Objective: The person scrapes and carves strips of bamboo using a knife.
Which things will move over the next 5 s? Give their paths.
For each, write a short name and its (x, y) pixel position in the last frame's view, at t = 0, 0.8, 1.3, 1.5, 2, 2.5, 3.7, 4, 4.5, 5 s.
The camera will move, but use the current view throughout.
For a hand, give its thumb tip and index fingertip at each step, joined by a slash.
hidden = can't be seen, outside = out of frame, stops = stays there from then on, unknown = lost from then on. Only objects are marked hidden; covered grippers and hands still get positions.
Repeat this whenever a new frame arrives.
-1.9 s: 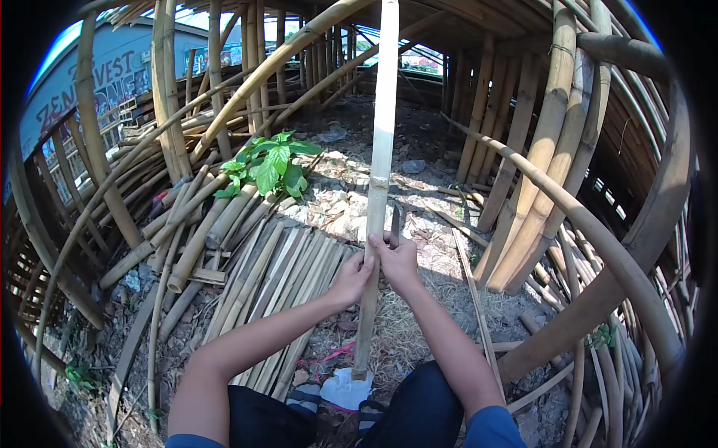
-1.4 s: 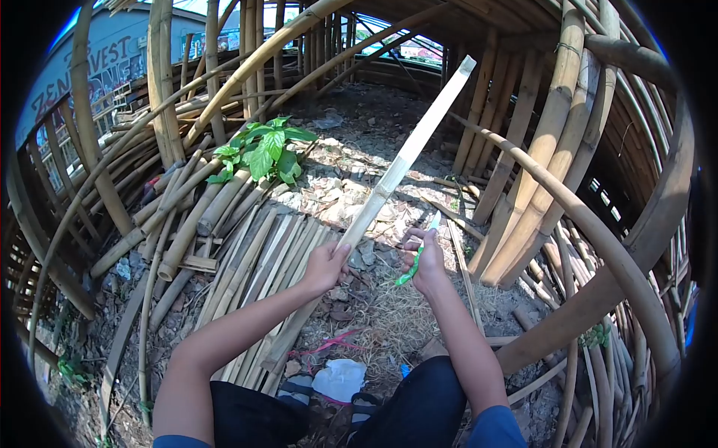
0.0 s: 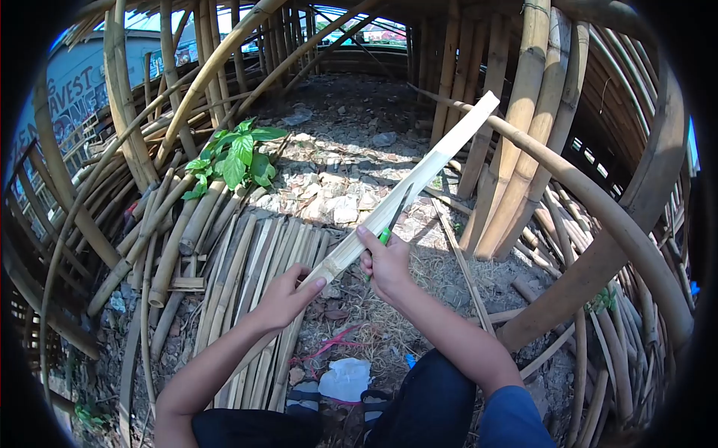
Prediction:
long pale bamboo strip: (340, 259) (329, 296) (330, 302) (333, 293) (329, 304) (328, 300) (325, 309) (326, 310) (328, 307) (332, 308)
green-handled knife: (393, 222) (338, 321) (335, 319) (339, 311) (331, 326) (338, 320) (354, 307) (357, 304) (365, 300) (389, 280)
left hand: (324, 280)/(312, 276) (309, 292)/(323, 314) (312, 299)/(327, 318) (310, 296)/(326, 315) (309, 301)/(324, 321) (305, 301)/(322, 322) (304, 310)/(310, 338) (305, 308)/(310, 337) (304, 309)/(310, 338) (304, 315)/(310, 341)
right hand: (361, 228)/(365, 235) (338, 323)/(338, 345) (341, 319)/(348, 343) (348, 314)/(356, 337) (337, 328)/(347, 353) (346, 321)/(355, 345) (362, 307)/(369, 333) (365, 304)/(372, 329) (373, 299)/(380, 323) (396, 280)/(403, 304)

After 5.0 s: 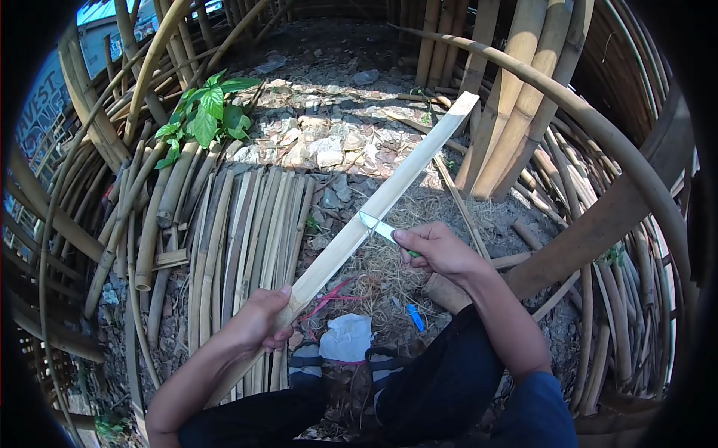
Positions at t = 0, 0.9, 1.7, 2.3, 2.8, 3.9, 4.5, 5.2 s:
long pale bamboo strip: (321, 272) (318, 281) (314, 291) (310, 288) (308, 292) (307, 297) (312, 288) (318, 294)
green-handled knife: (387, 232) (463, 188) (308, 316) (319, 306) (371, 240) (337, 287) (365, 255) (421, 202)
left hand: (288, 285)/(300, 315) (273, 304)/(285, 330) (294, 287)/(298, 326) (286, 299)/(301, 322) (281, 296)/(286, 335) (288, 295)/(293, 336) (284, 297)/(289, 338) (281, 308)/(282, 347)
right hand: (396, 231)/(407, 261) (462, 188)/(458, 209) (315, 321)/(334, 343) (326, 309)/(342, 327) (377, 243)/(382, 274) (345, 288)/(361, 311) (371, 255)/(378, 278) (426, 200)/(434, 230)

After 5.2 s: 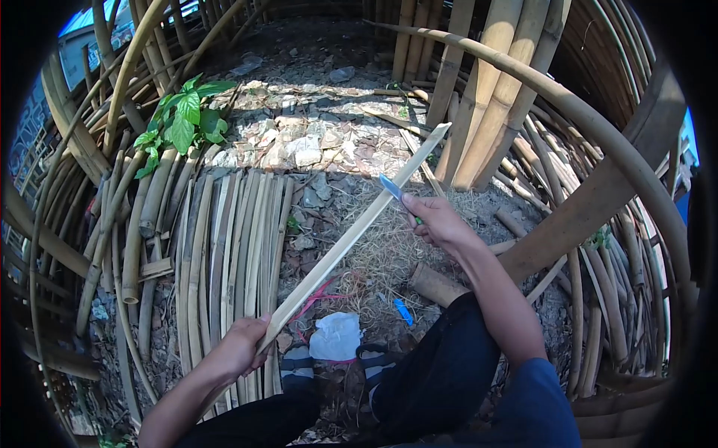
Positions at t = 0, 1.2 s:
green-handled knife: (399, 196) (332, 273)
right hand: (405, 193)/(414, 223) (340, 272)/(362, 300)

